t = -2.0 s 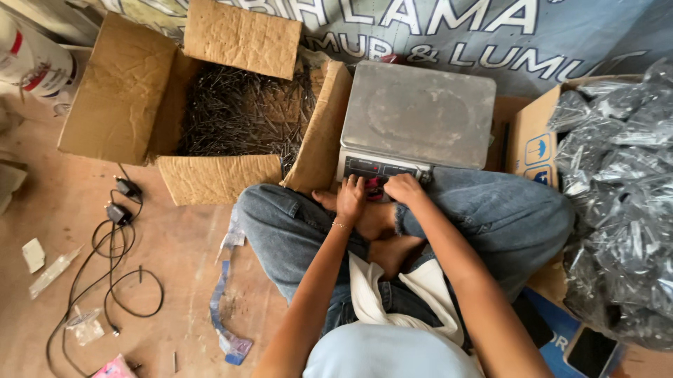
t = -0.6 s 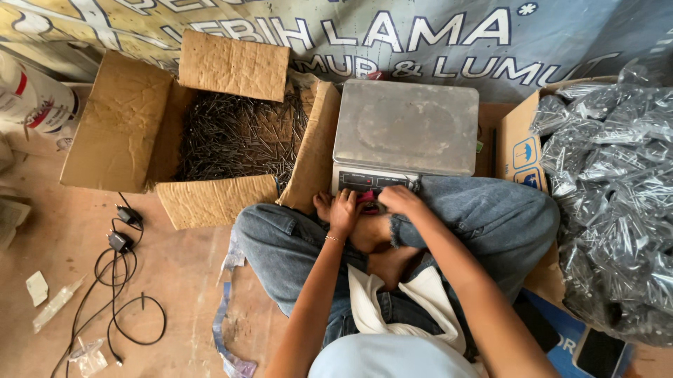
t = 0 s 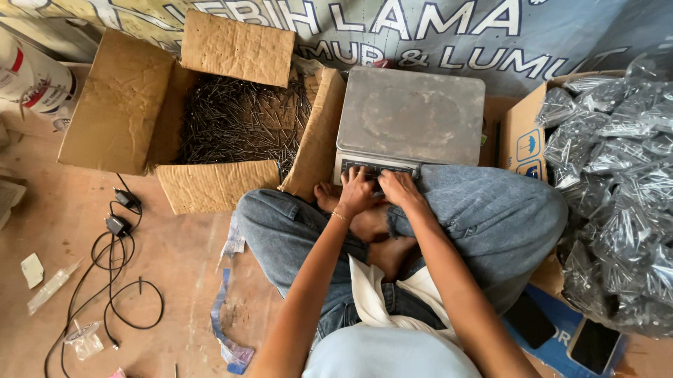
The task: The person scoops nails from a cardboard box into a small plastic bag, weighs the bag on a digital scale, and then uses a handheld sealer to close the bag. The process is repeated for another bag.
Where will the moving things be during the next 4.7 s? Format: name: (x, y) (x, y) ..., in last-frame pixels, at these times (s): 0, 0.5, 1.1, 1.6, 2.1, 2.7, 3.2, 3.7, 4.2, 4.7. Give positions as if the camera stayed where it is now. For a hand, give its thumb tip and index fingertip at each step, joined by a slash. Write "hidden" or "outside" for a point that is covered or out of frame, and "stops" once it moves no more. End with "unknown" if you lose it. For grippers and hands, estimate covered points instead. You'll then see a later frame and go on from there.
small clear plastic bag: hidden hidden (382, 207) (386, 210) (385, 212) (400, 170) (398, 172) (397, 158) (402, 158) (386, 129)
pink lighter: (354, 187) (337, 188) stops
left hand: (384, 203)/(378, 189) (379, 208)/(375, 203) (389, 237)/(376, 226) (396, 237)/(382, 217) (396, 239)/(385, 216) (400, 196)/(382, 178) (396, 163)/(393, 161) (383, 165)/(383, 156) (399, 173)/(387, 151) (364, 163)/(365, 152)
right hand: (382, 198)/(383, 187) (391, 202)/(380, 199) (399, 210)/(393, 209) (398, 219)/(399, 217) (392, 220)/(392, 223) (426, 155)/(425, 157) (411, 160)/(410, 161) (398, 174)/(418, 176) (386, 188)/(402, 174) (395, 151)/(407, 137)

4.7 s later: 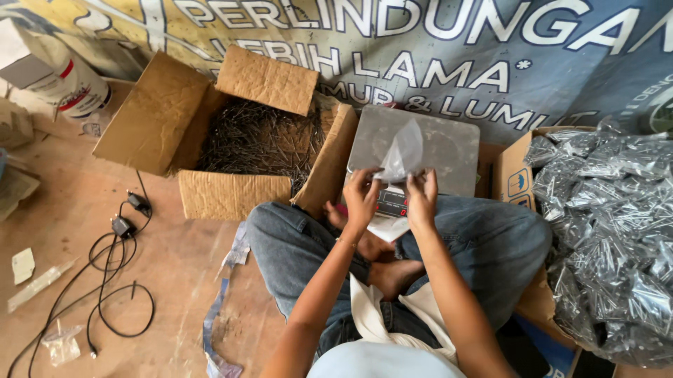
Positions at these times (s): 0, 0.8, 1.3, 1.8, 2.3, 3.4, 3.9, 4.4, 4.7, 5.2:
small clear plastic bag: (402, 153) (274, 113) (250, 110) (254, 134) (252, 142) (254, 138) (262, 140) (266, 147) stops
handful of nails: hidden hidden hidden hidden hidden hidden hidden (286, 142) (268, 142) (265, 141)
left hand: (381, 180)/(383, 170) (275, 145)/(271, 136) (252, 140)/(254, 136) (239, 136)/(243, 133) (254, 150)/(236, 137) (260, 147)/(253, 128) (265, 143)/(266, 130) (265, 152)/(267, 141) (272, 155)/(268, 143) (271, 154)/(265, 140)
right hand: (407, 175)/(418, 163) (282, 135)/(277, 132) (270, 125)/(278, 111) (263, 122)/(265, 117) (255, 158)/(254, 138) (307, 199)/(272, 176) (276, 186)/(282, 182) (292, 157)/(285, 149) (272, 155)/(264, 145) (274, 146)/(264, 140)

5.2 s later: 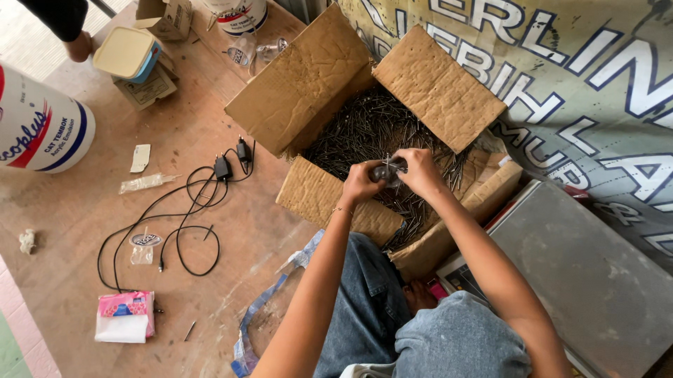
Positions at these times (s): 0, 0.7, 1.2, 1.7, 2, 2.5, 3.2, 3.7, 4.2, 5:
small clear plastic bag: (386, 174) (348, 145) (342, 149) (350, 156) (355, 158) (392, 183) (409, 182) (385, 177) stops
handful of nails: hidden hidden hidden hidden (385, 188) (420, 182) (416, 169) hidden hidden hidden
left hand: (392, 186)/(393, 164) (352, 155)/(346, 128) (343, 156)/(337, 128) (350, 159)/(350, 132) (356, 165)/(357, 138) (395, 188)/(401, 167) (410, 192)/(419, 167) (384, 182)/(394, 161) stops
right hand: (399, 175)/(392, 163) (377, 185)/(374, 171) (332, 181)/(326, 177) (336, 198)/(333, 182) (369, 198)/(373, 185) (422, 198)/(424, 185) (420, 183)/(409, 173) (418, 226)/(413, 214) (397, 248)/(377, 220) (400, 240)/(395, 223)

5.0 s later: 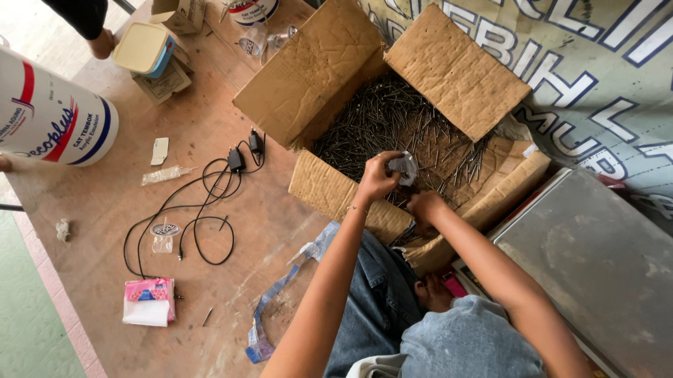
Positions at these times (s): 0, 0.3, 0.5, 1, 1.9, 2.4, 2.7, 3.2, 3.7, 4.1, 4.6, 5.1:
small clear plastic bag: (403, 168) (404, 169) (406, 170) (405, 171) (399, 170) (384, 171) (387, 171) (389, 176) (392, 179) (398, 183) stops
handful of nails: hidden hidden hidden (439, 192) (416, 167) hidden hidden hidden hidden hidden hidden hidden
handful of nails: hidden hidden hidden hidden hidden hidden hidden hidden hidden hidden (433, 150) (403, 164)
left hand: (402, 171)/(416, 148) (404, 173)/(417, 150) (405, 175)/(418, 151) (403, 176)/(417, 153) (404, 170)/(407, 151) (379, 177)/(381, 159) (382, 178)/(385, 161) (383, 183)/(390, 166) (388, 185)/(395, 169) (396, 186)/(406, 166) (398, 185)/(411, 177) (402, 185)/(409, 169)
right hand: (418, 234)/(414, 216) (414, 242)/(419, 213) (416, 240)/(417, 219) (442, 214)/(439, 203) (409, 179)/(412, 170) (377, 147)/(377, 130) (361, 144)/(367, 108) (370, 146)/(365, 113) (380, 154)/(375, 142) (389, 185)/(388, 166) (425, 167)/(432, 148) (405, 187)/(409, 170)

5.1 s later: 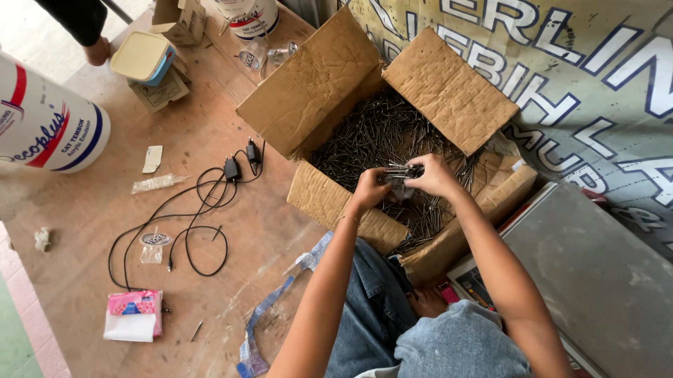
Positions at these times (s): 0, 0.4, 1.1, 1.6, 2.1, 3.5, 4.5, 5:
right hand: (403, 194)/(406, 177) (407, 182)/(402, 167) (401, 171)/(406, 152) (403, 175)/(406, 168) (407, 172)/(406, 163) (402, 182)/(397, 171) (423, 214)/(418, 203) (403, 260)/(403, 237)

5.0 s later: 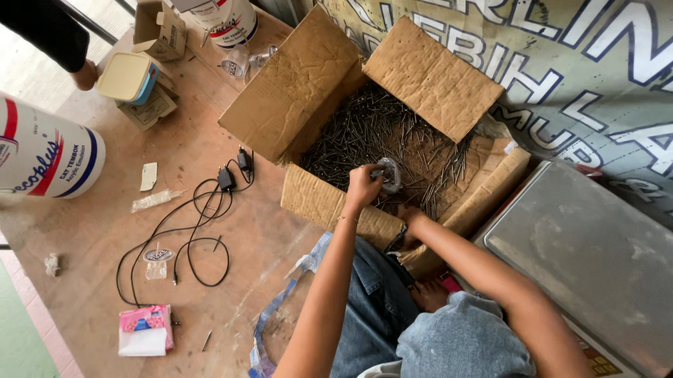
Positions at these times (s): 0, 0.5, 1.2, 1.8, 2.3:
right hand: (399, 253)/(397, 230) (407, 232)/(405, 227) (390, 179)/(383, 169) (386, 172)/(381, 159) (371, 161)/(371, 147)

